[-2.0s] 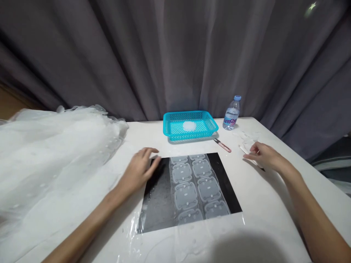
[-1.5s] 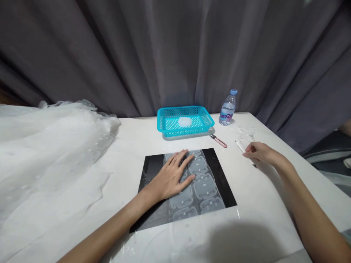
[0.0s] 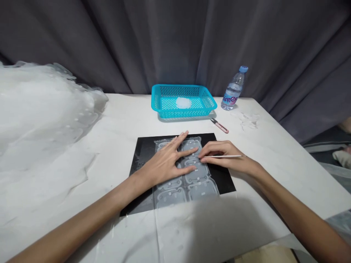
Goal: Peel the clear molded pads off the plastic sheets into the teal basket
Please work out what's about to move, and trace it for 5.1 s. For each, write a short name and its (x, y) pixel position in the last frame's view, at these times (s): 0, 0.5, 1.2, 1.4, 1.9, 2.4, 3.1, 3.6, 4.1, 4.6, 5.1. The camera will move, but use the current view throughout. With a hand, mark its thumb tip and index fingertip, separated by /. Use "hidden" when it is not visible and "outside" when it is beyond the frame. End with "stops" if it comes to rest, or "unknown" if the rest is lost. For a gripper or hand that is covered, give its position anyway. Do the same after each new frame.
white craft knife: (220, 157) (216, 160) (216, 162) (221, 160) (221, 163) (216, 171) (226, 128) (251, 125) (217, 150) (211, 148) (200, 142)
clear molded pad: (190, 148) (190, 148) (190, 148) (190, 148) (190, 148) (190, 148) (192, 134) (183, 148) (184, 147) (189, 152) (189, 161)
left hand: (195, 169)/(197, 149) (196, 170)/(197, 147) (195, 169)/(197, 146) (195, 169)/(197, 147) (196, 169)/(197, 146) (196, 162)/(193, 142) (192, 151)/(181, 134) (195, 147)/(188, 150) (196, 149)/(192, 147) (202, 155)/(196, 152) (192, 150)/(187, 162)
right hand: (202, 161)/(200, 161) (202, 161)/(199, 162) (203, 162)/(198, 164) (208, 160)/(204, 162) (206, 163)/(202, 164) (198, 161)/(192, 157) (203, 128)/(197, 130) (220, 121)/(207, 133) (196, 147)/(195, 149) (202, 143)/(198, 145) (184, 147)/(184, 149)

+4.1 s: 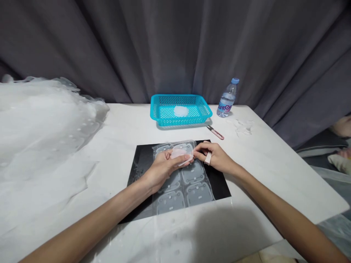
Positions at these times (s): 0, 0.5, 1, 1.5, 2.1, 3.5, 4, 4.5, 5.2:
white craft knife: (208, 158) (204, 155) (193, 151) (189, 140) (212, 148) (217, 140) (214, 138) (203, 133) (194, 91)
clear plastic sheet of molded pads: (183, 186) (182, 183) (183, 183) (188, 173) (185, 186) stops
clear molded pad: (182, 154) (187, 159) (187, 168) (196, 184) (182, 163) (186, 157) (186, 156) (187, 153) (179, 103)
left hand: (193, 156)/(190, 154) (198, 162)/(193, 159) (189, 157)/(185, 169) (186, 179)/(192, 179) (179, 153)/(182, 160) (180, 158)/(182, 157) (180, 157)/(183, 154) (179, 163)/(181, 150) (179, 203)/(179, 165)
right hand: (193, 154)/(192, 156) (199, 150)/(196, 151) (182, 154)/(182, 156) (192, 138)/(187, 140) (192, 155)/(192, 154) (194, 150)/(191, 146) (193, 148)/(188, 144) (191, 142)/(190, 145) (183, 96)/(185, 100)

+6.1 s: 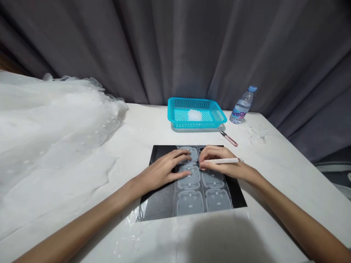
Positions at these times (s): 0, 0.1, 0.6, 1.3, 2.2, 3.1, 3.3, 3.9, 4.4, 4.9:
white craft knife: (222, 161) (218, 162) (212, 166) (217, 169) (213, 169) (227, 135) (203, 150) (193, 153) (206, 142) (201, 155)
clear molded pad: (188, 154) (188, 154) (188, 154) (188, 154) (188, 154) (189, 162) (189, 165) (192, 171) (188, 163) (189, 166)
left hand: (190, 174)/(193, 160) (190, 175)/(192, 160) (192, 177)/(190, 156) (192, 176)/(191, 156) (192, 174)/(187, 142) (194, 157)/(191, 162) (192, 158)/(191, 166) (186, 169)/(193, 169) (191, 155)/(188, 160) (192, 164)/(192, 167)
right hand: (201, 164)/(202, 166) (200, 166)/(200, 165) (198, 168)/(194, 170) (203, 169)/(198, 170) (193, 161)/(189, 161) (206, 132)/(200, 148) (190, 144)/(192, 151) (192, 157)/(194, 157) (192, 149)/(197, 156) (198, 160)/(196, 160)

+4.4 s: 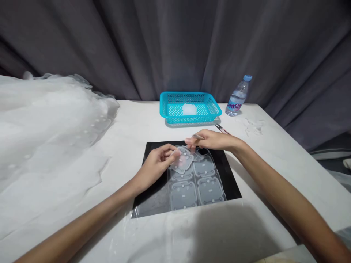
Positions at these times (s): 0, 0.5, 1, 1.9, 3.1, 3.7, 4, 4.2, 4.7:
white craft knife: (197, 137) (193, 151) (193, 139) (211, 143) (213, 139) (214, 133) (210, 137) (206, 143) (203, 94)
clear molded pad: (182, 159) (183, 162) (186, 161) (185, 159) (188, 155) (186, 154) (186, 155) (185, 156) (188, 103)
left hand: (182, 152)/(180, 157) (184, 161)/(185, 164) (186, 158)/(183, 160) (182, 150)/(183, 152) (185, 160)/(181, 149) (182, 157)/(178, 146) (182, 157)/(178, 148) (181, 154)/(178, 148) (187, 186)/(190, 169)
right hand: (183, 145)/(190, 152) (191, 156)/(188, 157) (191, 136)/(189, 134) (193, 152)/(192, 150) (197, 148)/(194, 146) (196, 143)/(189, 139) (195, 148)/(190, 144) (192, 150)/(192, 148) (194, 97)/(195, 99)

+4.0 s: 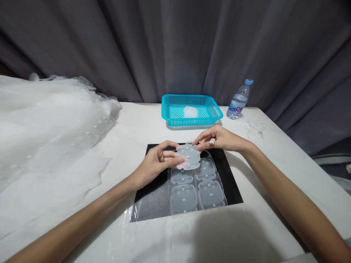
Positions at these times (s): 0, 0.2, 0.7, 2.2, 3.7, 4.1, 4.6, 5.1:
white craft knife: (212, 140) (208, 145) (205, 97) (232, 171) (233, 177) (224, 186) (225, 128) (222, 155)
clear plastic sheet of molded pads: (196, 183) (196, 183) (196, 183) (196, 183) (196, 183) (196, 183) (192, 190) (192, 187)
clear molded pad: (188, 157) (187, 158) (190, 106) (192, 112) stops
clear molded pad: (206, 169) (206, 169) (206, 169) (206, 169) (206, 169) (206, 169) (203, 139) (189, 170)
left hand: (184, 160)/(180, 150) (183, 156)/(180, 151) (188, 190)/(191, 172) (203, 189)/(205, 164) (205, 191)/(205, 161) (205, 190)/(203, 160) (204, 189)/(194, 143) (196, 154)/(192, 167)
right hand: (197, 151)/(192, 147) (194, 153)/(194, 150) (196, 100)/(197, 102) (214, 174)/(210, 174) (216, 177)/(210, 177) (210, 176)/(203, 172) (210, 130)/(208, 136) (205, 167)/(196, 171)

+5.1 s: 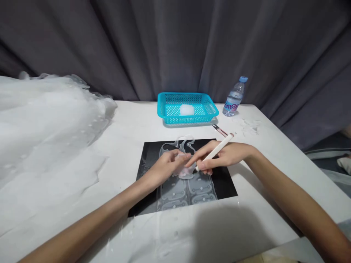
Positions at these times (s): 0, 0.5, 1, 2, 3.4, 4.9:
white craft knife: (215, 151) (195, 156) (197, 152) (208, 145) (209, 123) (201, 171)
clear molded pad: (184, 166) (187, 169) (189, 168) (188, 159) (189, 133) (183, 113)
left hand: (191, 151)/(188, 163) (192, 162)/(183, 160) (190, 164)/(193, 169) (184, 148)/(183, 154) (178, 152)/(178, 146) (178, 183)/(183, 159)
right hand: (199, 162)/(191, 167) (191, 154)/(190, 159) (194, 156)/(191, 157) (195, 152)/(195, 151) (195, 122)/(194, 122) (184, 172)/(183, 174)

